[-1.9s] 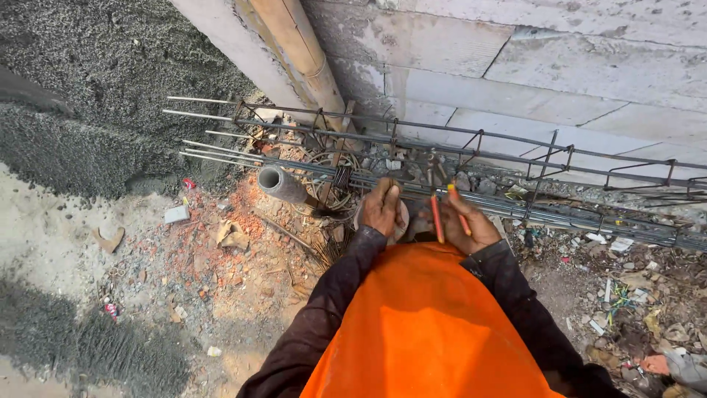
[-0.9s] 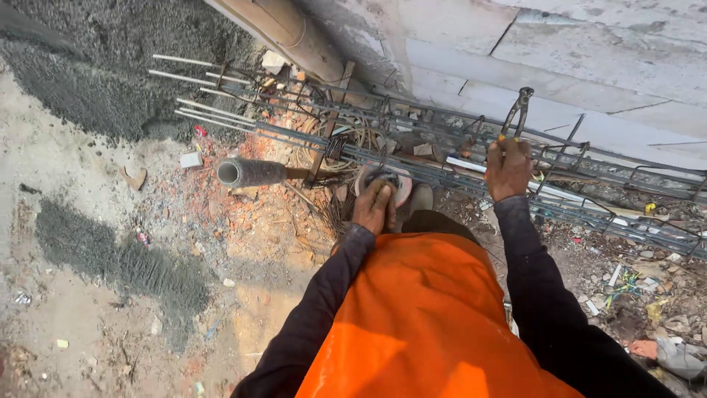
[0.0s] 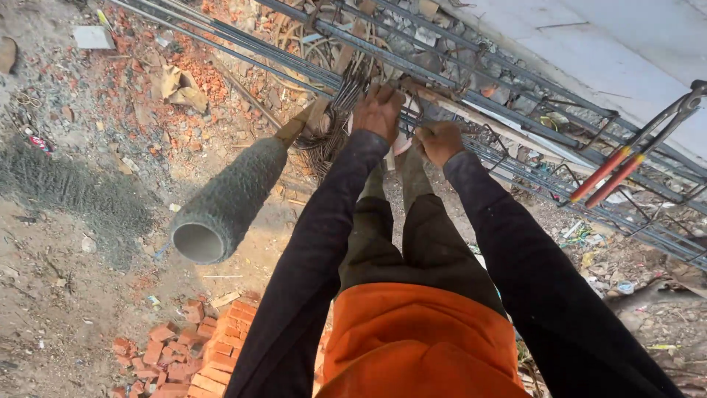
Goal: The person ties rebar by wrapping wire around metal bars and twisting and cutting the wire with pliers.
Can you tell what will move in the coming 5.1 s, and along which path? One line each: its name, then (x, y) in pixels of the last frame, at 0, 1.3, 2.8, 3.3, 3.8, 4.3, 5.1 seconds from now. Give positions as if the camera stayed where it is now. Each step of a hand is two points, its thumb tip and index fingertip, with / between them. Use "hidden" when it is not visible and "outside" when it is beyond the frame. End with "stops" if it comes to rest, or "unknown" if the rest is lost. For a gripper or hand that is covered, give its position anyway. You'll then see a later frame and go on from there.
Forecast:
thin tie wire: (418, 117) hidden (418, 121) (417, 119) (424, 108) (428, 107) hidden
left hand: (393, 113)/(400, 101) (401, 108)/(403, 105) (406, 106)/(403, 103) (411, 101)/(404, 95) (420, 101)/(422, 98) (420, 110)/(428, 93) (420, 116)/(435, 103)
right hand: (418, 126)/(419, 138) (415, 119)/(428, 114) (415, 118)/(407, 126) (415, 120)/(412, 128) (431, 118)/(431, 119) (440, 104)/(450, 117) (454, 119)/(448, 110)

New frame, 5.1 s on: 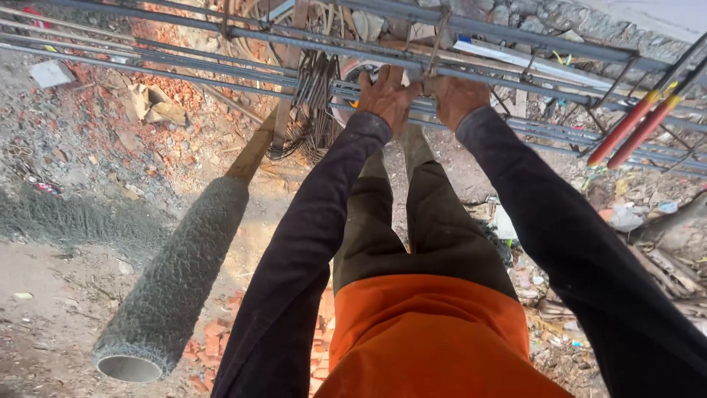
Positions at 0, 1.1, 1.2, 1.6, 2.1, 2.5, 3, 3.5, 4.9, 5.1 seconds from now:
pliers with red and yellow handles: (654, 105) (654, 105) (654, 105) (654, 105) (654, 105) (654, 105) (654, 105) (680, 143) (480, 133) (474, 128)
thin tie wire: hidden hidden hidden hidden (403, 117) (403, 118) (398, 90) hidden hidden hidden
left hand: (400, 105)/(416, 86) (407, 100)/(401, 102) (406, 100)/(402, 102) (399, 105)/(408, 79) (393, 96)/(400, 86) (398, 107)/(406, 96) (398, 106)/(405, 80) (408, 102)/(414, 88) (395, 127)/(397, 121) (392, 127)/(397, 115)
right hand: (441, 99)/(433, 88) (412, 146)/(418, 115) (410, 138)/(422, 112) (399, 134)/(409, 123) (413, 138)/(406, 127) (409, 148)/(402, 136) (422, 115)/(399, 114) (645, 173)/(679, 167) (483, 161)/(487, 146) (484, 158)/(481, 137)

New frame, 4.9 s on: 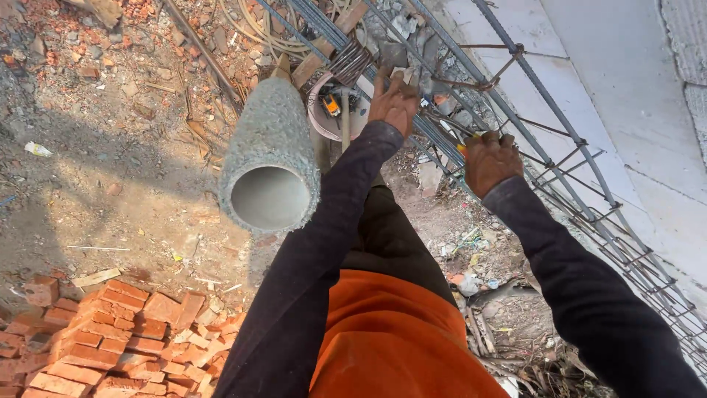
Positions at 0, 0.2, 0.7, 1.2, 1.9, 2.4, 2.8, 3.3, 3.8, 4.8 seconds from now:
pliers with red and yellow handles: (462, 142) (459, 135) (460, 123) (465, 119) (470, 140) (465, 131) (463, 130) (460, 131) (461, 115) (413, 184)
left hand: (403, 108)/(407, 104) (404, 106)/(410, 98) (401, 106)/(408, 96) (414, 90)/(415, 94) (404, 103)/(417, 92) (403, 107)/(414, 95) (409, 119)/(404, 108) (410, 111)/(402, 106) (367, 139)/(367, 136) (367, 145)/(374, 154)
right hand: (471, 155)/(474, 147) (474, 151)/(473, 138) (465, 131)/(480, 138) (457, 130)/(468, 139) (461, 163)/(472, 154) (465, 141)/(478, 125) (464, 140)/(481, 126) (462, 143)/(476, 123) (480, 133)/(483, 114) (412, 184)/(411, 187)

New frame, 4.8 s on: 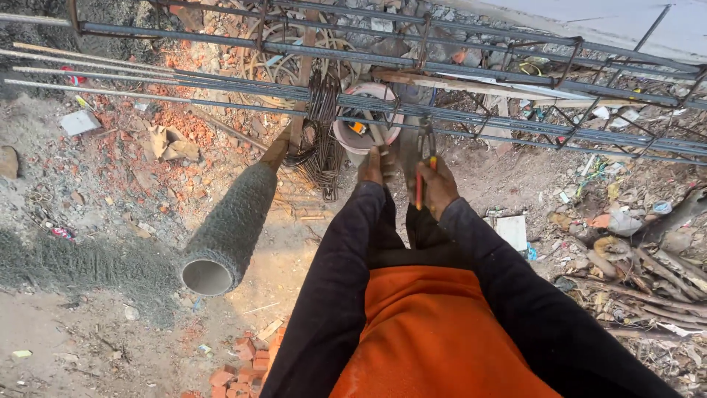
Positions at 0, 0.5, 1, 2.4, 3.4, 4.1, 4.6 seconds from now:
pliers with red and yellow handles: (425, 160) (405, 151) (448, 111) (436, 119) (417, 115) (424, 104) (432, 97)
left hand: (374, 147)/(389, 149) (377, 123)/(374, 110) (388, 114)/(386, 96) (389, 128)/(383, 94) (391, 120)/(381, 100) (373, 100)/(378, 90) (382, 101)/(383, 90)
right hand: (420, 163)/(422, 166) (396, 154)/(397, 154) (472, 123)/(458, 108) (428, 126)/(440, 116) (423, 126)/(421, 102) (426, 114)/(430, 82) (433, 105)/(436, 92)

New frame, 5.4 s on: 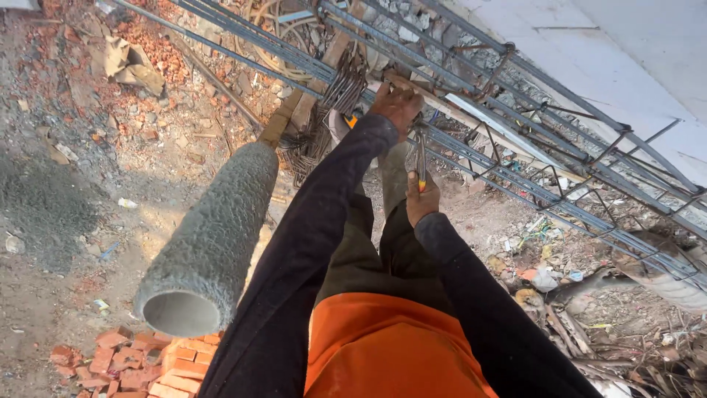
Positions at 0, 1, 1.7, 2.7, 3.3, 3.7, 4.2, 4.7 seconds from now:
pliers with red and yellow handles: (421, 171) (468, 151) (424, 167) (474, 149) (478, 161) (477, 187) (467, 166) (474, 153)
left hand: (400, 126)/(422, 94) (410, 115)/(430, 111) (406, 121)/(435, 103) (415, 127)/(435, 116) (381, 190)/(386, 175) (352, 219)/(347, 205) (450, 153)/(450, 147) (415, 184)/(411, 172)
right hand: (411, 173)/(410, 174) (472, 157)/(482, 138) (416, 164)/(415, 169) (471, 158)/(488, 157) (477, 173)/(495, 158) (463, 181)/(477, 190) (490, 180)/(481, 143) (484, 167)/(484, 145)

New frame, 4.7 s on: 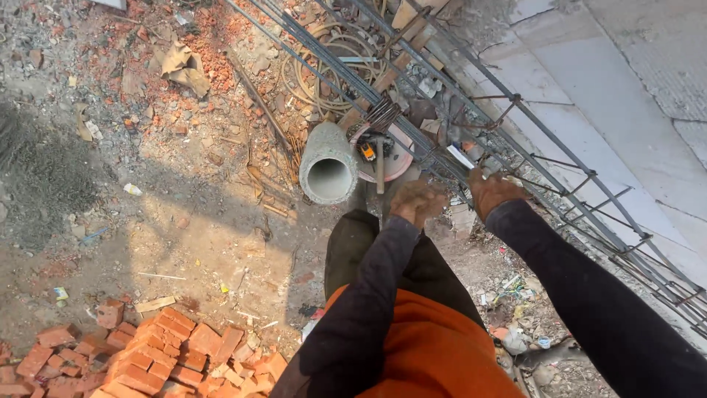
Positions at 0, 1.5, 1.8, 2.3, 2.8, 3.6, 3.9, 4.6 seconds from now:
pliers with red and yellow handles: (473, 177) (476, 218) (477, 194) (467, 229) (369, 157) (336, 178) (331, 186) hidden
bundle of steel rebar with stirrups: (444, 163) (444, 163) (444, 163) (444, 163) (440, 173) (444, 178) (446, 180) (452, 178)
left hand: (423, 196)/(421, 187) (438, 261)/(432, 234) (400, 248)/(381, 215) (401, 215)/(394, 204) (384, 155)/(369, 144) (396, 150)/(368, 131) (365, 131)/(348, 124) (393, 155)/(356, 133)
right hand: (480, 187)/(480, 171) (469, 196)/(475, 209) (473, 218)/(492, 197) (468, 228)/(465, 240) (447, 200)/(470, 164) (455, 217)/(465, 214) (465, 223)/(473, 221) (477, 235)/(485, 236)

